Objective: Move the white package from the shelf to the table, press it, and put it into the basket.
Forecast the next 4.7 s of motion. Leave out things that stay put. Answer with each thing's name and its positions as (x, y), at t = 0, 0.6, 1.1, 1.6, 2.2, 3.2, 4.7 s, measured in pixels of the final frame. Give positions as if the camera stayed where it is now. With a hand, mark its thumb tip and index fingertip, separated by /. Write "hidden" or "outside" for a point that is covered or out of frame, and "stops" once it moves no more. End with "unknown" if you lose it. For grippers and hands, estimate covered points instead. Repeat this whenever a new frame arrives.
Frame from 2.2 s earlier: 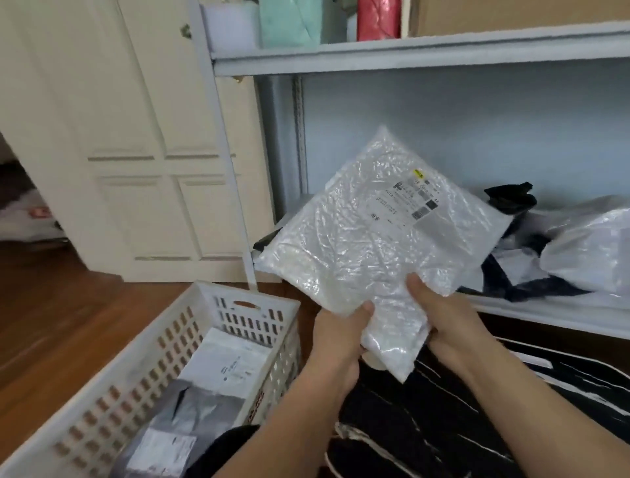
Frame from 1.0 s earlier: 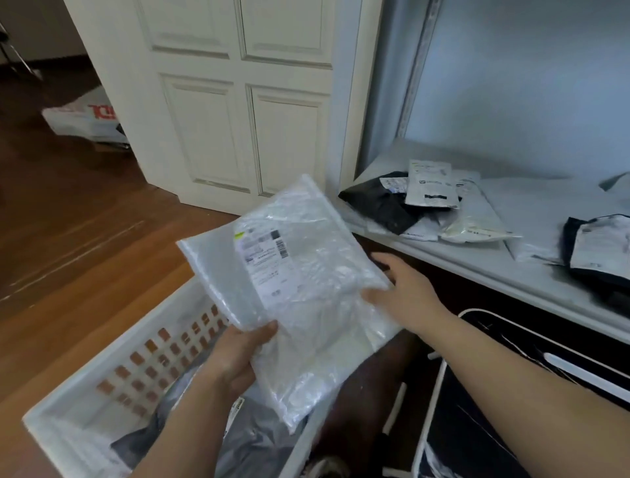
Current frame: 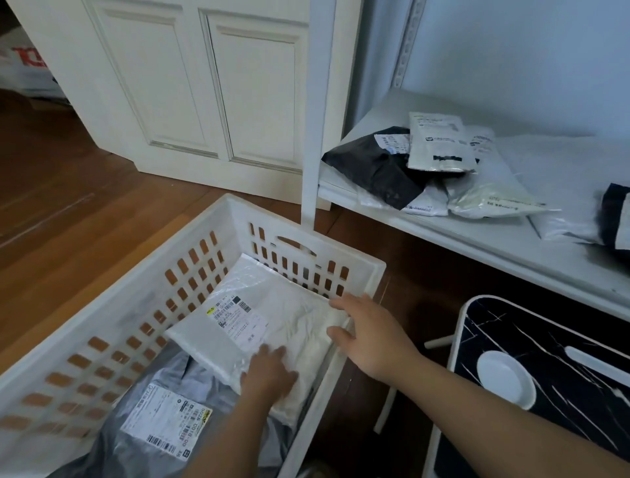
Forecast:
white bubble mailer with shipping label: (261, 330) (256, 308) stops
left hand: (299, 371)/(280, 346) (483, 261)/(466, 237) outside outside unknown
right hand: (325, 322)/(326, 293) outside/(624, 333) outside outside unknown

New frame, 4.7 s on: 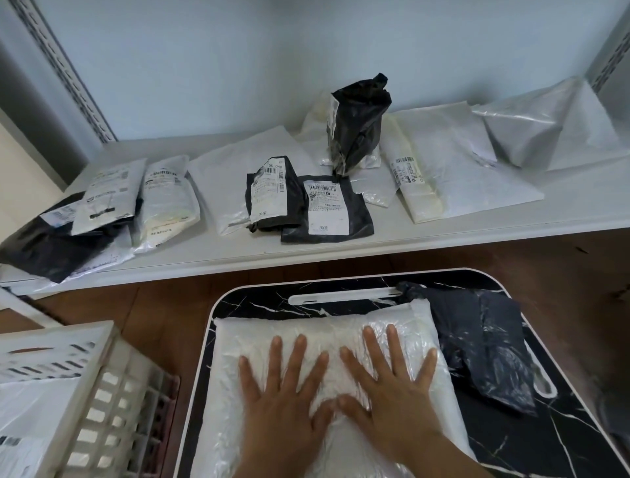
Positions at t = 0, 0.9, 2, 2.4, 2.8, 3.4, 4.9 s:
large pinkish-white plastic package: (327, 394) (321, 337) (322, 397) (331, 436) (330, 426) (325, 417) (329, 424)
left hand: (332, 398)/(318, 360) (190, 338)/(192, 318) (212, 425)/(200, 415) (295, 377)/(273, 342) (316, 393)/(303, 359) (317, 398)/(309, 366) (319, 401)/(311, 365)
right hand: (341, 394)/(351, 358) (449, 333)/(444, 312) (418, 412)/(430, 366) (360, 388)/(365, 344) (325, 424)/(331, 371) (326, 413)/(334, 366) (328, 414)/(332, 368)

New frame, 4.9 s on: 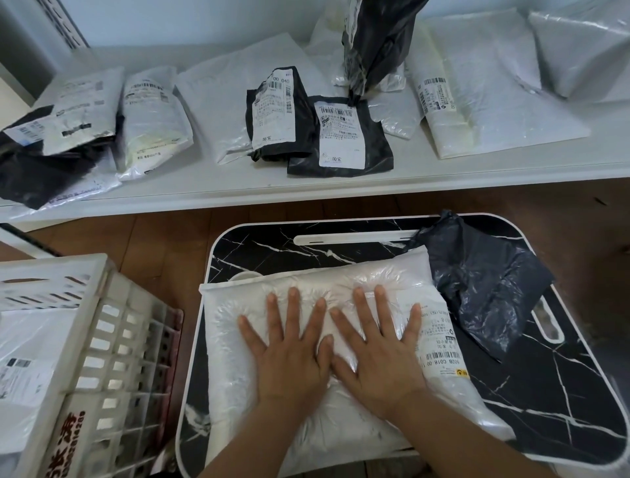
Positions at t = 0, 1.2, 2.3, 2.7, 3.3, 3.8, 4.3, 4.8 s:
large pinkish-white plastic package: (335, 360) (334, 359) (333, 358) (327, 363) (326, 378) (322, 380) (325, 374) (317, 370)
left hand: (325, 338)/(316, 305) (325, 331)/(318, 306) (327, 337)/(319, 307) (330, 339)/(318, 297) (302, 427)/(276, 386) (347, 349)/(341, 303) stops
right hand: (333, 350)/(339, 308) (332, 349)/(339, 311) (352, 338)/(359, 290) (397, 372)/(413, 329) (330, 413)/(342, 352) (333, 416)/(349, 356) (348, 387)/(356, 345) (342, 334)/(338, 291)

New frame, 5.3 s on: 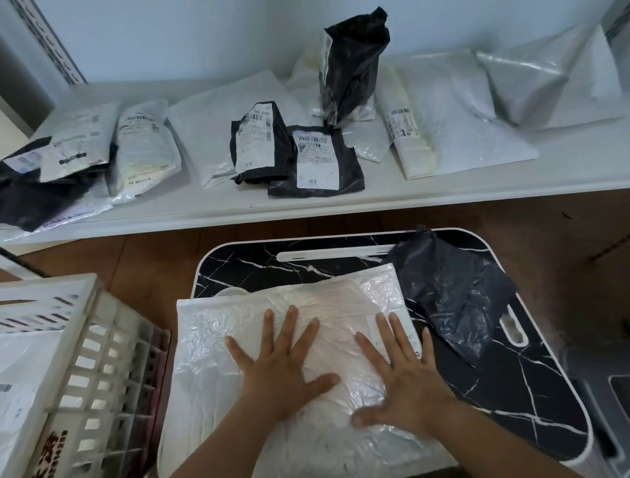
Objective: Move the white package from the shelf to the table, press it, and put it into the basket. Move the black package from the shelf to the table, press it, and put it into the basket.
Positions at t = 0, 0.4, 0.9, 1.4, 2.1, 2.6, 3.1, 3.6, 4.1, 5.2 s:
large pinkish-white plastic package: (300, 379) (300, 386) (303, 410) (190, 399) outside outside outside (3, 444) outside hidden
black plastic package with label: (456, 291) (456, 291) (456, 291) (456, 291) hidden hidden hidden hidden hidden (445, 272)
left hand: (339, 373)/(315, 314) (268, 474)/(263, 364) (210, 420)/(154, 389) outside outside outside outside (87, 441)/(55, 415) (1, 361)/outside (333, 308)/(329, 290)
right hand: (345, 410)/(364, 345) outside/(390, 355) (392, 399)/(428, 381) (331, 314)/(333, 310) outside outside/(3, 372) outside/(0, 371) outside/(8, 374) (45, 382)/(54, 361) (431, 304)/(429, 262)

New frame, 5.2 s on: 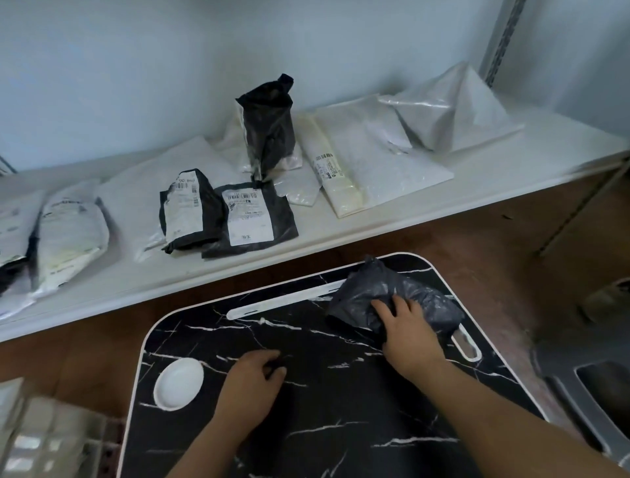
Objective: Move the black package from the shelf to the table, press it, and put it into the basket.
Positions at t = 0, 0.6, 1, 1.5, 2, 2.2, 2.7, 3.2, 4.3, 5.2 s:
black plastic package with label: (392, 301) (291, 421) (271, 453) (293, 445) (299, 446) (299, 442) (301, 436) (297, 447) outside outside
left hand: (284, 363)/(280, 343) (265, 410)/(256, 383) (196, 404)/(206, 415) (233, 408)/(225, 395) (288, 424)/(282, 390) (288, 429)/(276, 391) (290, 425)/(277, 391) (233, 447)/(206, 428) outside outside
right hand: (385, 336)/(375, 293) (324, 395)/(312, 363) (325, 361)/(328, 337) (255, 445)/(272, 402) (271, 453)/(273, 390) (270, 453)/(272, 391) (272, 443)/(271, 395) (343, 429)/(359, 396) outside outside

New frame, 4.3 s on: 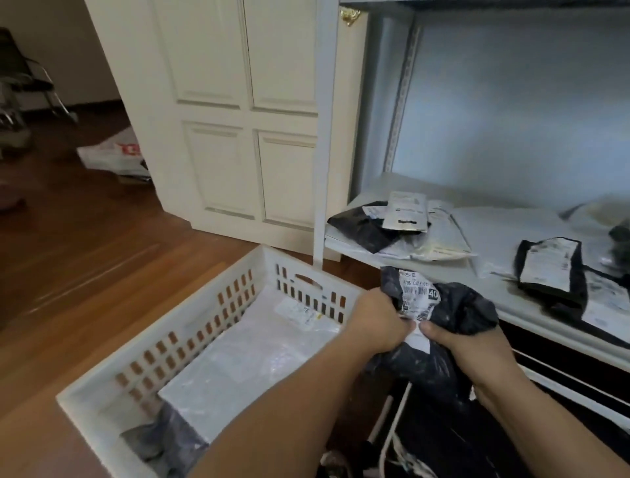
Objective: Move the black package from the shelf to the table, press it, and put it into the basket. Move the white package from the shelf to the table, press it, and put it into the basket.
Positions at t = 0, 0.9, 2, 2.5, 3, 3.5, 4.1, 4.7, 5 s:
black plastic package with label: (433, 330) (245, 454) hidden hidden hidden hidden hidden hidden hidden
white bookstore mailer with red lettering: (602, 251) (602, 251) (602, 251) (602, 251) outside outside hidden outside outside
left hand: (412, 317)/(402, 308) (230, 438)/(219, 380) (401, 297)/(384, 276) (625, 343)/(602, 325) outside outside outside (602, 407)/(585, 382) (518, 423)/(475, 421)
right hand: (415, 328)/(428, 307) (296, 358)/(296, 349) (489, 365)/(493, 364) outside outside outside unknown

